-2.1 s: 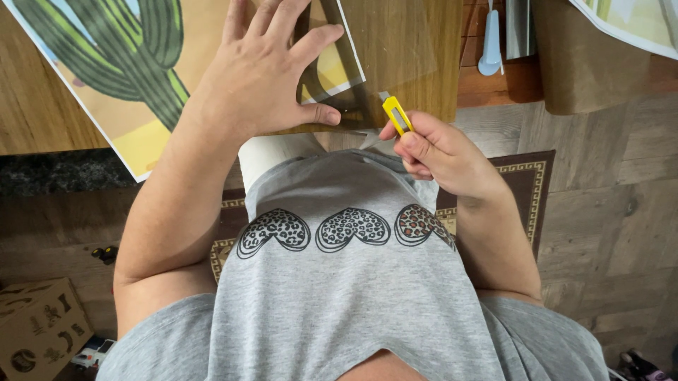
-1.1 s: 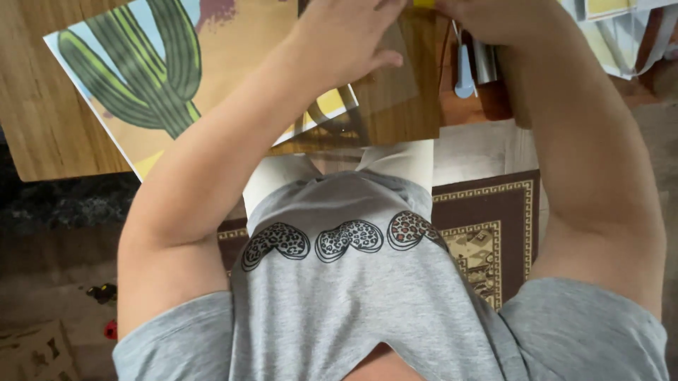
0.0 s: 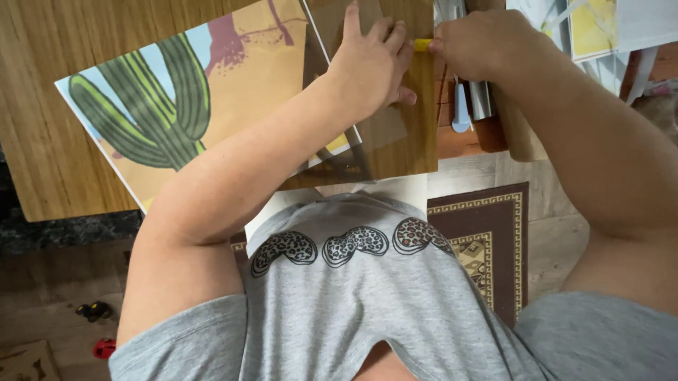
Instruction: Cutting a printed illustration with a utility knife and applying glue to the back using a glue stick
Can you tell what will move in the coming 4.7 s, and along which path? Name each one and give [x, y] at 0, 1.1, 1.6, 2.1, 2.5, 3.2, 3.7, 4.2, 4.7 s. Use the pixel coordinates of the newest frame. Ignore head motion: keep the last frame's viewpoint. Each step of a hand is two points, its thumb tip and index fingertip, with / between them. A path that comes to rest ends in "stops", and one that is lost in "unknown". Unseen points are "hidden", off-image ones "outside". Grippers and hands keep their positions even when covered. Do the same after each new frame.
yellow utility knife: [425, 45] [460, 30] [521, 42] [473, 102] [414, 135] [368, 196] [370, 193] [395, 153] [375, 150]
left hand: [415, 96]/[408, 42] [429, 96]/[424, 49] [444, 56]/[448, 55] unknown
right hand: [433, 44]/[450, 52] [467, 38]/[486, 37] [521, 52]/[540, 70] [474, 124]/[486, 103] [418, 150]/[421, 150] [377, 188]/[366, 170] [371, 180]/[369, 171] [403, 177]/[407, 142] [389, 191]/[384, 152]

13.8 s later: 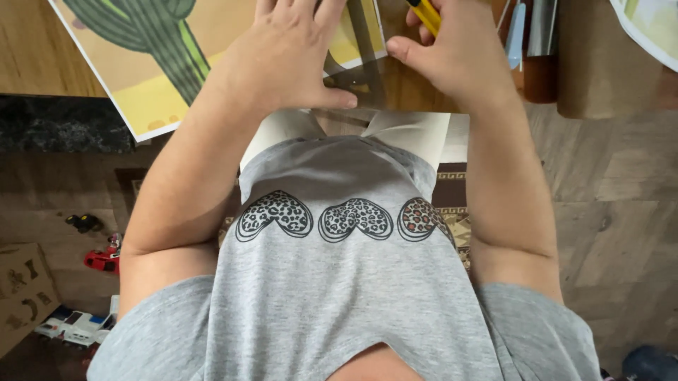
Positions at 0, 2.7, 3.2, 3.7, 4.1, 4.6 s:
yellow utility knife: [426, 15] hidden outside outside outside outside
thin white paper strip: [379, 23] hidden hidden hidden hidden outside
left hand: [353, 105]/outside [360, 113]/outside [357, 109]/outside [353, 115]/outside [356, 119]/outside [355, 123]/outside
right hand: [392, 45]/[412, 21] outside/[433, 9] [379, 6]/outside outside outside outside

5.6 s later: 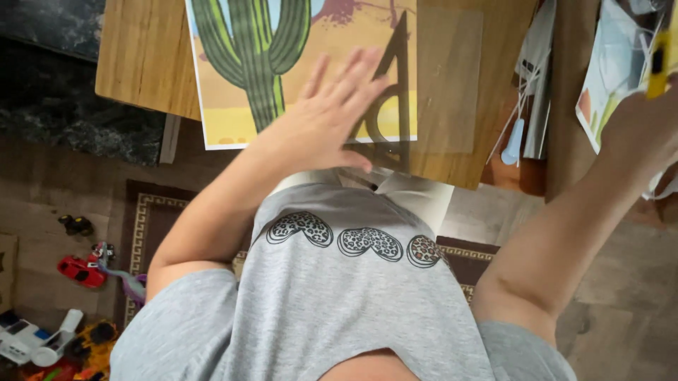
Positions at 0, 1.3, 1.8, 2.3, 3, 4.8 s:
large cactus print: [302, 61] [323, 38] [309, 54] [313, 64] [292, 46] [193, 22]
white glue stick: hidden outside outside [612, 189] [394, 192] hidden
left hand: [367, 174]/[385, 77] [280, 150]/[262, 61] [274, 106]/[225, 32] [264, 92]/[208, 12] [217, 49]/[204, 10] [130, 49]/outside

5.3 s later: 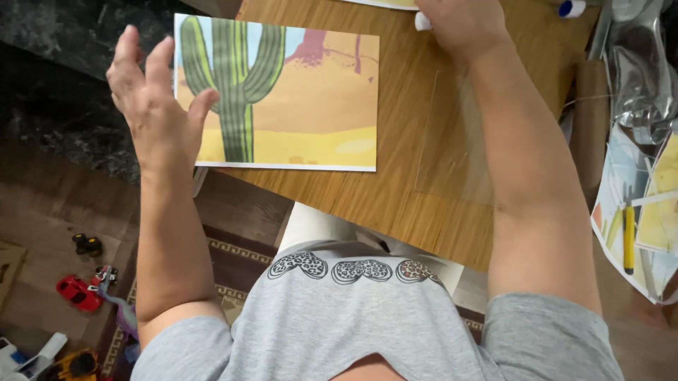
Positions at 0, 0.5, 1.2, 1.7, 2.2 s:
white glue stick: hidden [402, 156] [388, 242] [491, 207] [520, 176]
desert oasis print: hidden [446, 81] [366, 148] [373, 130] [379, 112]
left hand: [217, 91]/[175, 44] [357, 32]/[342, 18] [357, 92]/[354, 81] unknown

